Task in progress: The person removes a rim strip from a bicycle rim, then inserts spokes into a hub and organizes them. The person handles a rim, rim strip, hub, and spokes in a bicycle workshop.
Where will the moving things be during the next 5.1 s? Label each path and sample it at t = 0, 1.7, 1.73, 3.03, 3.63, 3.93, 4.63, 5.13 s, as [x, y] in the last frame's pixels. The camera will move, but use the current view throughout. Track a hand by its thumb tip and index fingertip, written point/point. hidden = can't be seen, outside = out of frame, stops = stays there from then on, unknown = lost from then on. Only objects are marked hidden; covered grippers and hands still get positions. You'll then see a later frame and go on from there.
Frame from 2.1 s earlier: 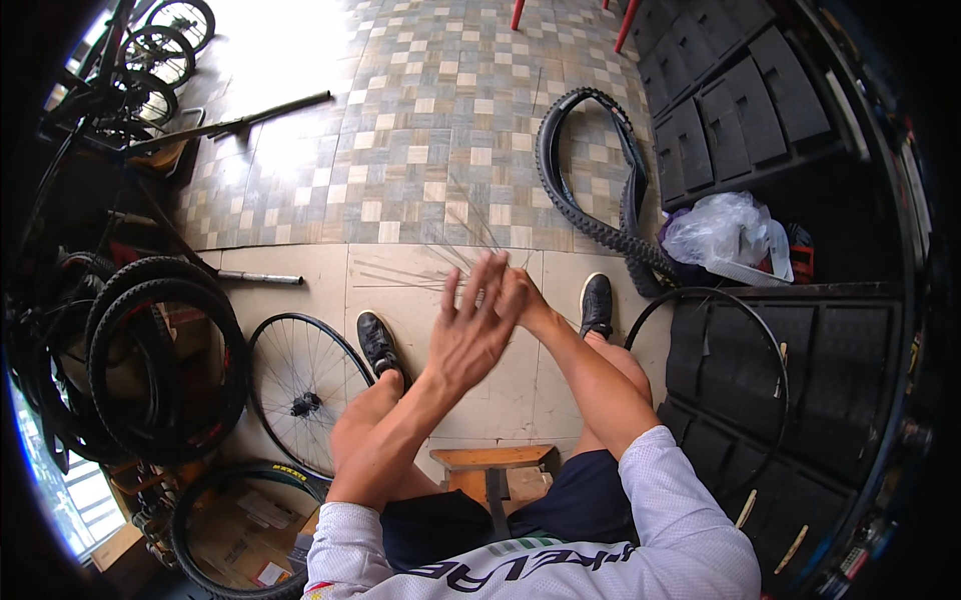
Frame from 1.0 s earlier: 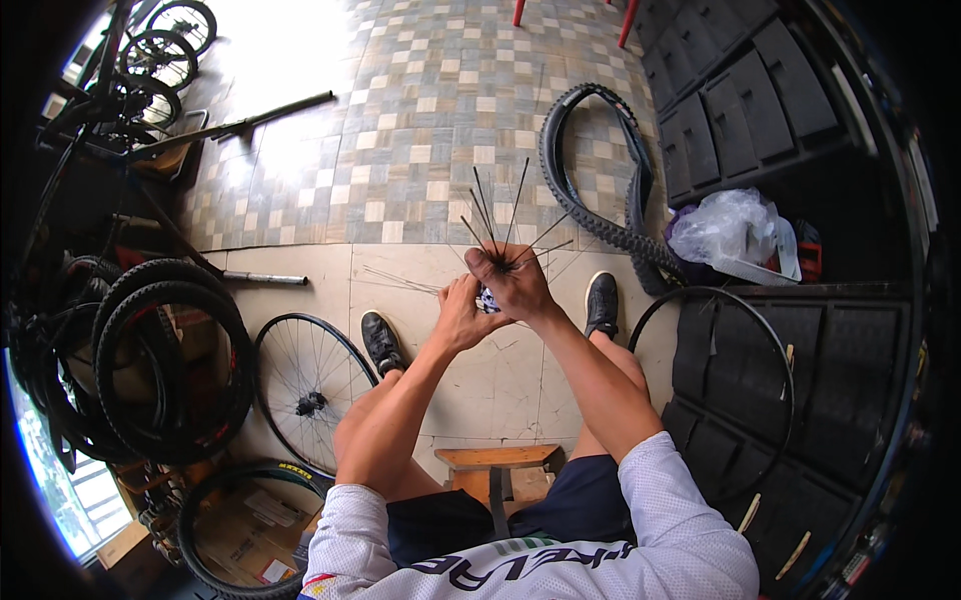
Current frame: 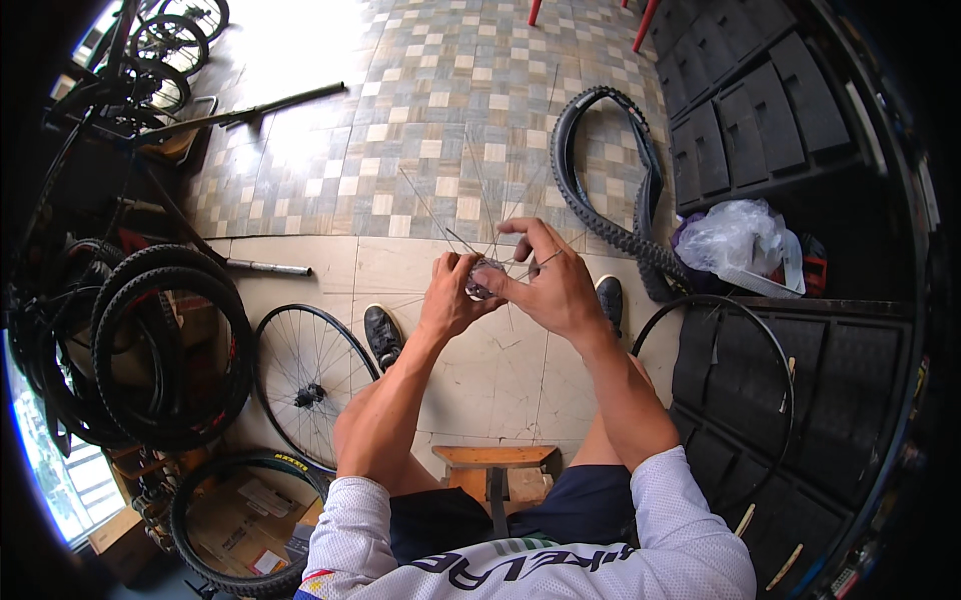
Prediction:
purple bicycle hub: [485, 279] [471, 262] [474, 262] [459, 257] [463, 264] [456, 269] [464, 274] [450, 275]
bunch of thin metal spokes: [490, 240] [491, 240] [494, 240] [482, 247] [483, 254] [480, 258] [488, 261] [479, 271]
left hand: [494, 300]/[482, 257] [490, 282]/[469, 240] [490, 282]/[469, 238] [460, 278]/[450, 229] [455, 295]/[454, 234] [452, 295]/[448, 237] [471, 290]/[458, 245] [468, 270]/[444, 243]
right hand: [483, 278]/[503, 232] [538, 267]/[544, 254] [537, 270]/[544, 257] [510, 300]/[513, 292] [498, 276]/[499, 269] [503, 285]/[501, 272] [507, 289]/[510, 278] [506, 287]/[509, 276]

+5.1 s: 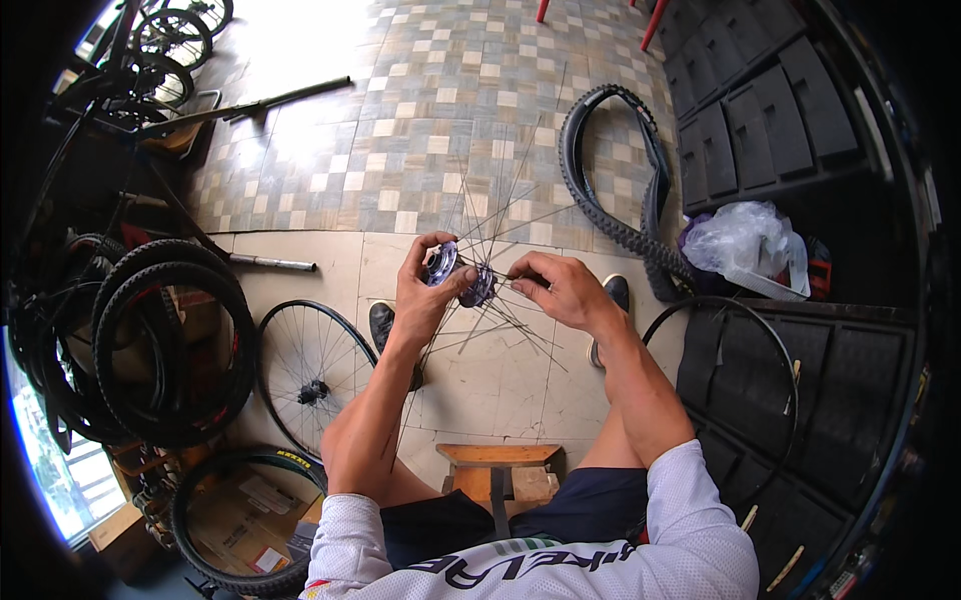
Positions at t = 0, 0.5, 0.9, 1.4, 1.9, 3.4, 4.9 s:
purple bicycle hub: [458, 274] [465, 242] [477, 265] [441, 239] [511, 288] [500, 285] [496, 278]
bunch of thin metal spokes: [488, 270] [496, 242] [499, 244] [436, 184] [505, 237] [516, 294] [489, 218]
left hand: [477, 269]/[452, 241] [482, 239]/[456, 207] [501, 266]/[475, 235] [460, 262]/[438, 206] [522, 310]/[507, 259] [507, 273]/[483, 263] [473, 290]/[510, 254]
right hand: [515, 287]/[518, 275] [516, 282]/[518, 271] [533, 274]/[533, 268] [526, 283]/[528, 264] [520, 247]/[516, 259] [674, 210]/[687, 208] [559, 236]/[571, 238]

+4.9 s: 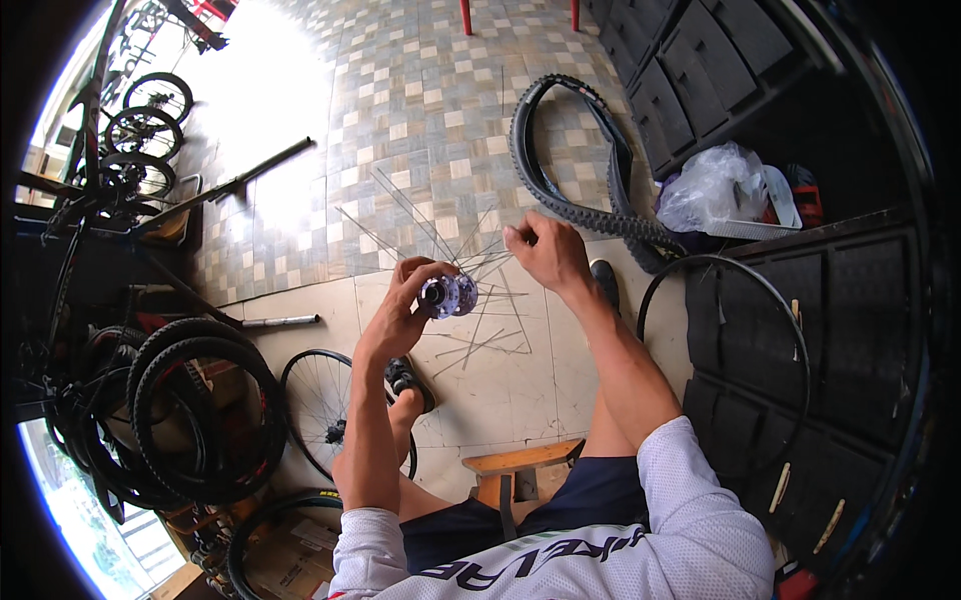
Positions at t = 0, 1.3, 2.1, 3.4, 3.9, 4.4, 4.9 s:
purple bicycle hub: [447, 294] [464, 298] [463, 295] [460, 307] [441, 319] [445, 302] [439, 276]
bunch of thin metal spokes: [428, 243] [466, 252] [470, 259] [468, 278] [469, 311] [473, 317] [468, 297]
left hand: [433, 310]/[452, 271] [470, 304]/[457, 265] [454, 277]/[449, 254] [426, 268]/[440, 267] [405, 284]/[418, 294] [405, 269]/[420, 275] [412, 237]/[410, 247]
right hand: [501, 241]/[518, 239] [463, 276]/[463, 267] [469, 268]/[468, 277] [470, 274]/[474, 283] [569, 181]/[563, 185] [472, 281]/[474, 248] [478, 268]/[493, 288]

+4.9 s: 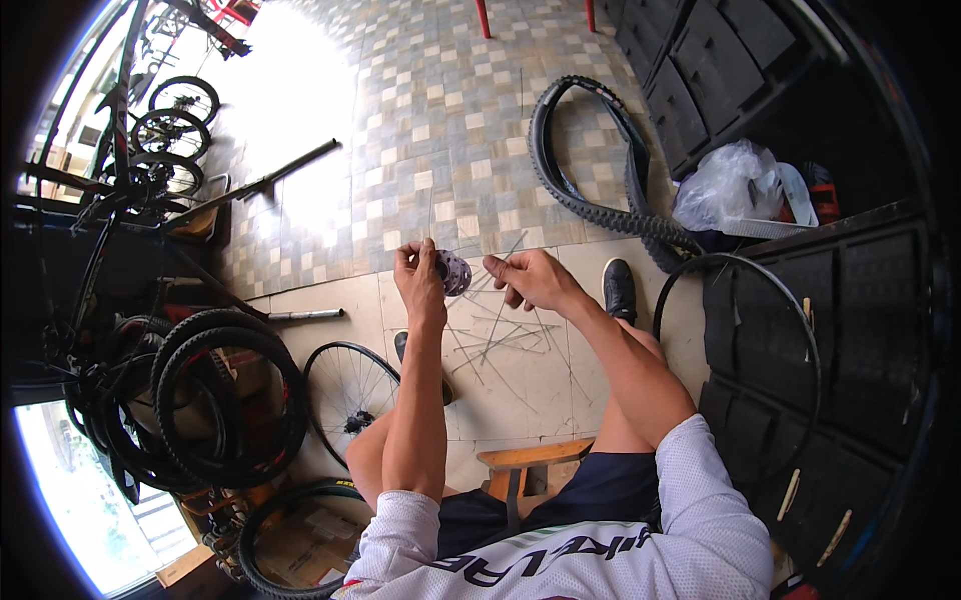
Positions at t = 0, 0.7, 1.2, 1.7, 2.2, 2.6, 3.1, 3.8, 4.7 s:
purple bicycle hub: [451, 273] [492, 305] [501, 296] [499, 303] [499, 287] [506, 303] [510, 313] [517, 313] [481, 304]
bunch of thin metal spokes: [478, 292] [476, 221] [478, 215] [463, 212] [477, 223] [474, 243] [488, 265] [505, 255] [485, 264]
left hand: [426, 236]/[424, 246] [503, 316]/[474, 281] [527, 306]/[482, 256] [517, 303]/[486, 269] [515, 303]/[490, 254] [473, 268]/[481, 258] [493, 296]/[501, 281] [515, 353]/[486, 293] [489, 309]/[480, 291]
right hand: [486, 265]/[503, 285] [481, 255]/[498, 211] [511, 260]/[514, 217] [478, 282]/[476, 253] [511, 226]/[508, 233] [527, 235]/[519, 243] [488, 250]/[477, 257] [503, 233]/[494, 269] [563, 234]/[528, 224]

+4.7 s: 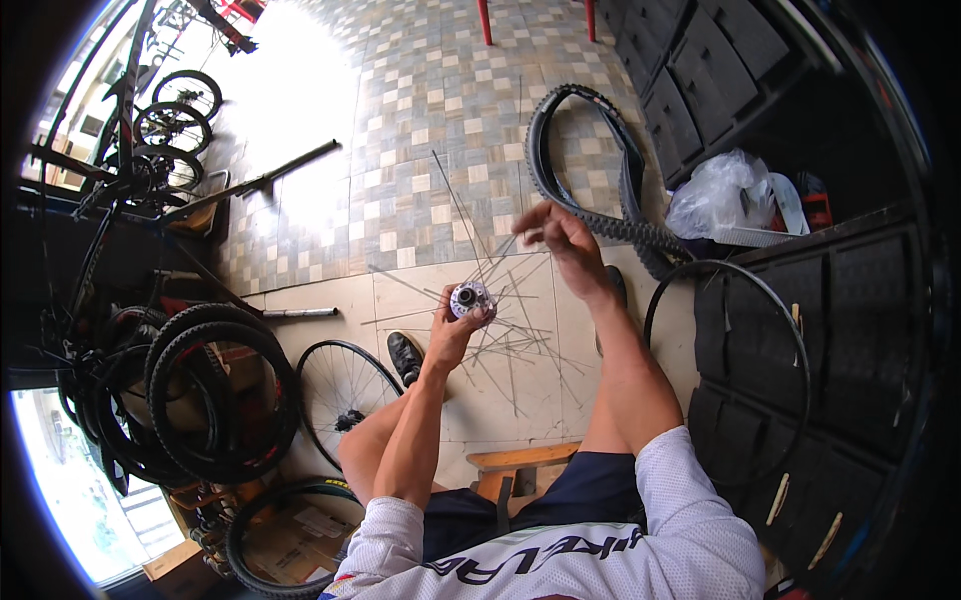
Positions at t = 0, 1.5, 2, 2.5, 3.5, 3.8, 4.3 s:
purple bicycle hub: [471, 301] [490, 318] [494, 319] [508, 331] [511, 321] [498, 317] [488, 291]
bunch of thin metal spokes: [476, 262] [476, 269] [486, 275] [507, 268] [472, 263] [457, 248] [450, 240]
left hand: [479, 307]/[471, 290] [505, 324]/[464, 270] [496, 315]/[464, 313] [511, 350]/[496, 295] [520, 330]/[508, 294] [504, 320]/[493, 280] [445, 277]/[466, 255]
right hand: [551, 232]/[519, 223] [479, 253]/[464, 270] [498, 230]/[499, 260] [525, 212]/[522, 251] [489, 275]/[479, 229] [487, 263]/[483, 249] [485, 273]/[480, 259]

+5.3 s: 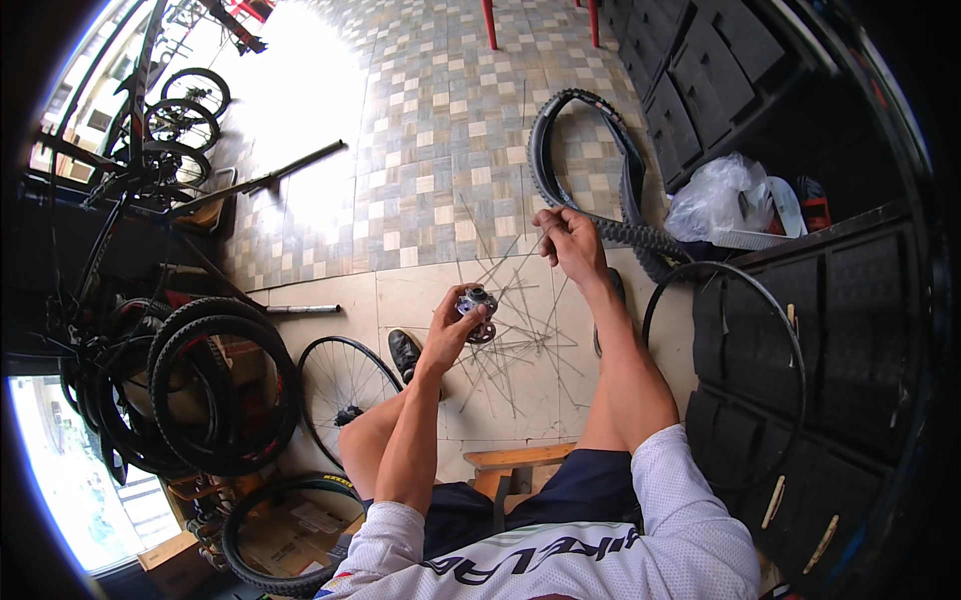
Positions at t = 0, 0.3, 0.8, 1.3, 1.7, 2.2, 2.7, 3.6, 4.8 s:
purple bicycle hub: [476, 313] [469, 313] [470, 304] [470, 304] [473, 302] [470, 301] [469, 302] [464, 289] hidden
bunch of thin metal spokes: [518, 267] [507, 263] [514, 262] [505, 259] [509, 259] [511, 258] [508, 261] [511, 258] [556, 549]
left hand: [487, 308]/[483, 289] [480, 309]/[473, 287] [484, 309]/[471, 279] [481, 304]/[475, 278] [486, 303]/[475, 276] [485, 306]/[472, 277] [481, 304]/[471, 275] [475, 300]/[462, 263] [576, 507]/[578, 506]
right hand: [539, 214]/[536, 226] [527, 232]/[525, 240] [540, 224]/[544, 236] [534, 221]/[524, 218] [538, 216]/[539, 217] [535, 222]/[545, 226] [543, 222]/[545, 222] [527, 250]/[531, 216] unknown

